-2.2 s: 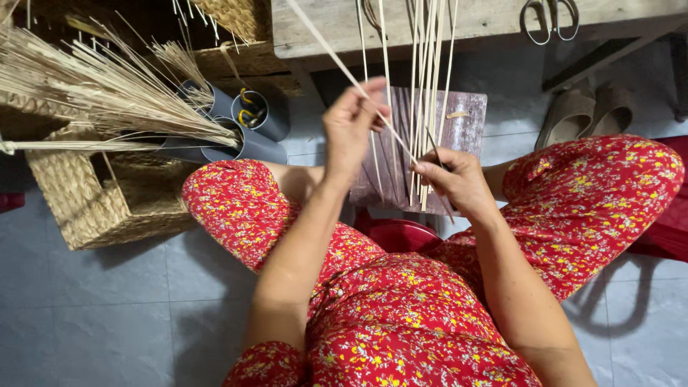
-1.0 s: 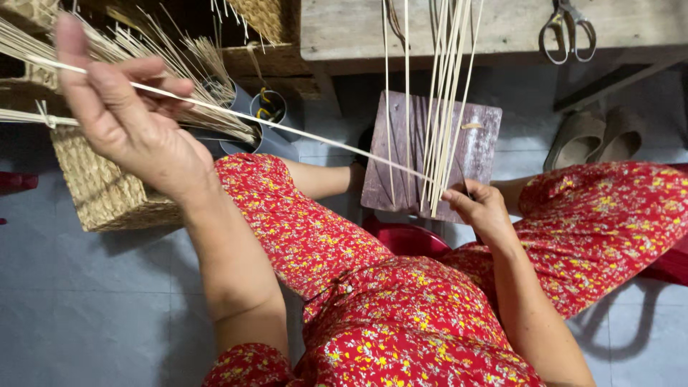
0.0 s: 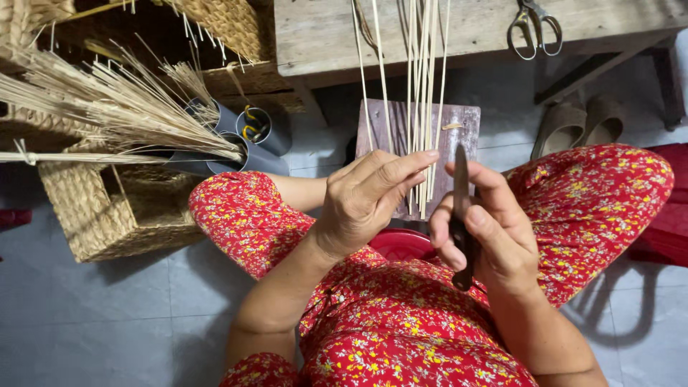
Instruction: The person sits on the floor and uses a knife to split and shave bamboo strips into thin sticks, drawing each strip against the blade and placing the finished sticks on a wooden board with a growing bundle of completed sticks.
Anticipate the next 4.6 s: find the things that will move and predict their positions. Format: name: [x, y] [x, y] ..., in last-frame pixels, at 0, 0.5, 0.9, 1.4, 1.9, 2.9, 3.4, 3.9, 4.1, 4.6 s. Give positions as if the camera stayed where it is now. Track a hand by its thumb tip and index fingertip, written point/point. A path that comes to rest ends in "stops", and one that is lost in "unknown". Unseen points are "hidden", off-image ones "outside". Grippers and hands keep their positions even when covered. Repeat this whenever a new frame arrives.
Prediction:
dark-handled knife: [461, 215] [449, 215] [447, 215] [446, 216] [444, 215] [433, 205] [425, 204] [394, 204] [361, 184] [405, 126]
pale bamboo strip: hidden hidden hidden hidden hidden hidden hidden hidden [340, 158] [359, 185]
left hand: [417, 176]/[429, 151] [421, 181]/[427, 159] [415, 182]/[427, 160] [412, 182]/[425, 161] [410, 180]/[426, 161] [408, 171]/[407, 164] [398, 172]/[401, 164] [384, 183]/[379, 167] [360, 215]/[350, 212] [286, 300]/[300, 285]
right hand: [477, 208]/[454, 164] [462, 207]/[446, 169] [460, 207]/[448, 169] [457, 207]/[446, 170] [455, 205]/[445, 168] [439, 191]/[430, 160] [429, 190]/[419, 163] [394, 201]/[380, 175] [367, 191]/[351, 168] [398, 133]/[394, 112]

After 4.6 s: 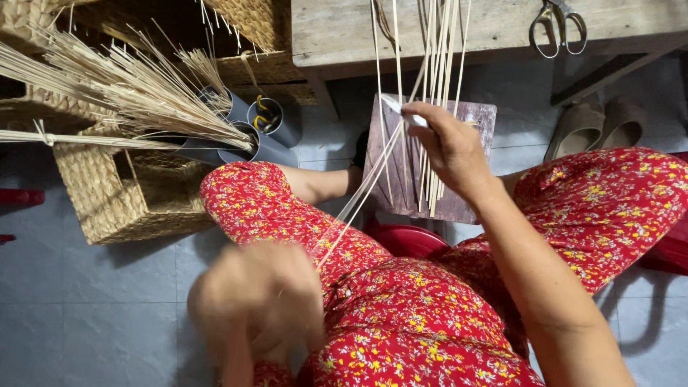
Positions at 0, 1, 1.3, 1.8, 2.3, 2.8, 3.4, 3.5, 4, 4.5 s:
dark-handled knife: [419, 123] [489, 101] [538, 130] [412, 141] [413, 139] [412, 151] [402, 154] [400, 151] [432, 163] [467, 139]
pale bamboo strip: [371, 181] [376, 190] [322, 190] [349, 116] [368, 101] [382, 101] [372, 98] [371, 96] [352, 42] [352, 16]
thin bamboo stick: [380, 91] [380, 91] [380, 91] [380, 91] [380, 91] [380, 84] [375, 78] [377, 74] [356, 23] outside
pale bamboo strip: [400, 91] [400, 91] [400, 91] [400, 91] [408, 86] [424, 95] [425, 99] [425, 99] [424, 107] [448, 124]
left hand: [295, 292]/[308, 277] [367, 202]/[375, 220] [328, 194]/[343, 199] [354, 113]/[361, 106] [377, 106]/[382, 101] [388, 106]/[394, 101] [378, 107]/[384, 103] [376, 108]/[383, 104] [343, 64]/[345, 55] [371, 20]/outside
right hand: [412, 129]/[409, 107] [489, 103]/[507, 68] [541, 79]/[540, 61] [408, 141]/[410, 127] [408, 142]/[411, 129] [411, 144]/[416, 129] [384, 142]/[383, 146] [382, 141]/[382, 147] [419, 120]/[414, 120] [447, 125]/[440, 127]

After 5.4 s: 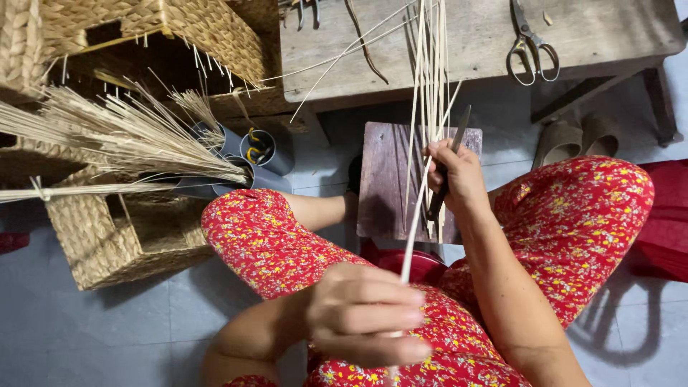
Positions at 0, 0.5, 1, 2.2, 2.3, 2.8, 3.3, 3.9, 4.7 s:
dark-handled knife: [449, 163] [441, 212] [451, 238] [447, 240] [447, 240] [450, 238] [446, 231] [434, 223] [407, 239]
pale bamboo strip: [417, 215] [423, 200] [430, 181] [428, 187] [427, 187] [427, 187] [427, 189] [420, 185] [394, 218]
left hand: [409, 331]/[417, 341] [387, 196]/[385, 172] [415, 206]/[423, 176] [415, 206]/[424, 185] [411, 206]/[424, 184] [409, 203]/[424, 184] [414, 204]/[419, 189] [413, 190]/[408, 178] [388, 261]/[372, 252]
right hand: [429, 147]/[426, 155] [445, 190]/[425, 156] [462, 224]/[445, 176] [457, 225]/[443, 185] [456, 224]/[442, 184] [456, 221]/[442, 187] [450, 213]/[440, 188] [439, 206]/[429, 180] [401, 241]/[398, 218]

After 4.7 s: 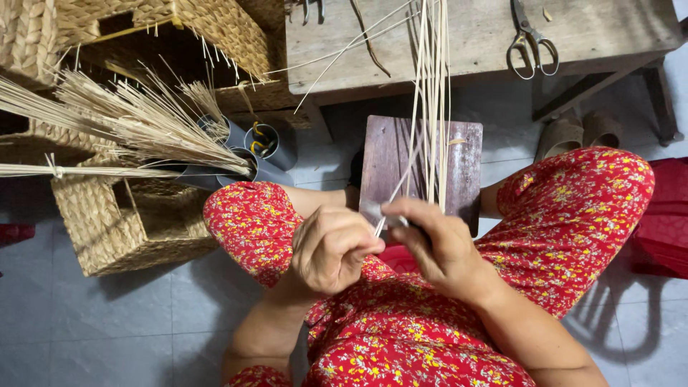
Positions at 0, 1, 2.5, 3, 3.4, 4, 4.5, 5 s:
dark-handled knife: [406, 224] [436, 172] [466, 183] [460, 189] [452, 187] [414, 212] [398, 248] [475, 220]
pale bamboo strip: [393, 199] [388, 213] [338, 35] outside [344, 33] stops
pale bamboo strip: hidden hidden [412, 115] [412, 115] [409, 119] [411, 124] [376, 120] [447, 135]
left hand: [387, 241]/[371, 231] [406, 196]/[418, 197] [313, 72]/[315, 67] [361, 54]/[359, 37] [417, 134]/[407, 133] [407, 145]/[413, 134] [390, 131]/[394, 102] [432, 154]/[443, 132]
right hand: [400, 226]/[397, 202] [432, 175]/[443, 146] [448, 163]/[441, 154] [439, 172]/[435, 163] [435, 174]/[430, 164] [396, 191]/[392, 189] [364, 225]/[369, 239] [486, 209]/[478, 154]

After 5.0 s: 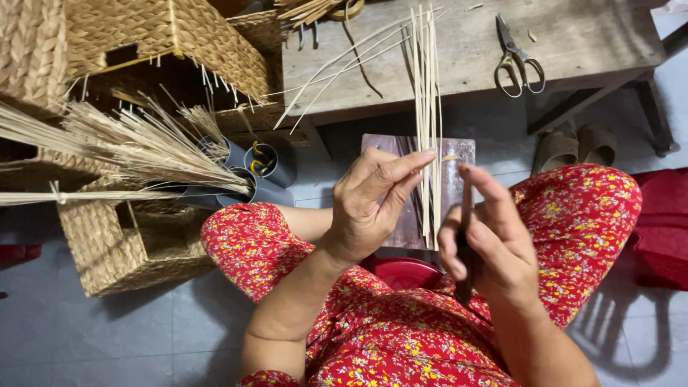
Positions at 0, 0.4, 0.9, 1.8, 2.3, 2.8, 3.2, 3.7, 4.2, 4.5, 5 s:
dark-handled knife: [466, 236] [462, 234] [463, 233] [462, 229] [458, 228] [439, 229] [435, 235] [392, 238] [409, 237] [442, 190] [409, 203]
pale bamboo strip: [428, 157] [444, 177] [444, 176] [448, 187] [444, 187] [425, 187] [421, 186] [348, 138] [228, 80] [213, 105] [268, 131]
left hand: [419, 173]/[427, 153] [432, 190]/[442, 169] [433, 193]/[440, 170] [433, 194]/[435, 184] [432, 198]/[435, 184] [418, 192]/[420, 181] [426, 181]/[431, 161] [338, 75]/[332, 93] outside/[28, 66] [126, 85]/[148, 87] [201, 93]/[205, 80]
right hand: [475, 225]/[466, 171] [471, 218]/[459, 174] [471, 215]/[460, 175] [469, 208]/[460, 177] [464, 208]/[458, 180] [439, 206]/[430, 184] [427, 202]/[419, 180] [374, 215]/[369, 208] [393, 208]/[387, 207] [419, 182]/[416, 164] [379, 203]/[380, 195]

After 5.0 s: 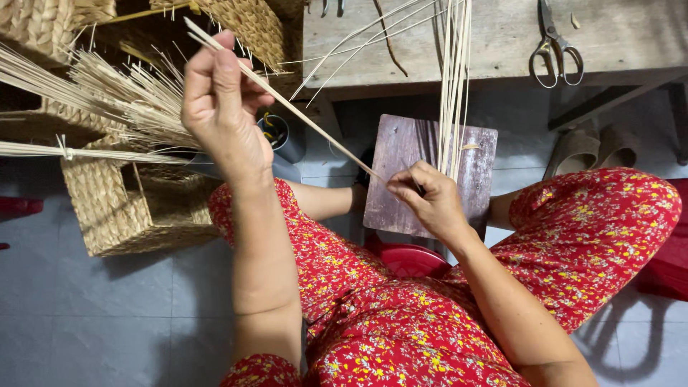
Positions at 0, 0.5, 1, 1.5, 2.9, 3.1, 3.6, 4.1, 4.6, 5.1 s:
dark-handled knife: [424, 191] [437, 203] [434, 201] [429, 161] hidden hidden [459, 230] [454, 233] stops
pale bamboo strip: [288, 104] [348, 135] [413, 145] [420, 130] [361, 48] stops
pale bamboo strip: hidden hidden hidden hidden [413, 165] [421, 169] [431, 180] stops
left hand: [220, 56]/[225, 42] [264, 67]/[275, 62] [343, 147]/[345, 137] [388, 212]/[392, 208] [412, 175]/[419, 154] [416, 179]/[424, 160] [426, 187]/[427, 171] [430, 190]/[431, 173] [433, 189]/[431, 174] [427, 188]/[432, 174]
right hand: [392, 189]/[394, 181] [417, 181]/[415, 184] [419, 175]/[417, 178] [424, 128]/[423, 132] outside/[542, 329] outside/[556, 334] [475, 211]/[454, 174] [464, 214]/[450, 181] [461, 212]/[450, 180] [457, 213]/[448, 184]

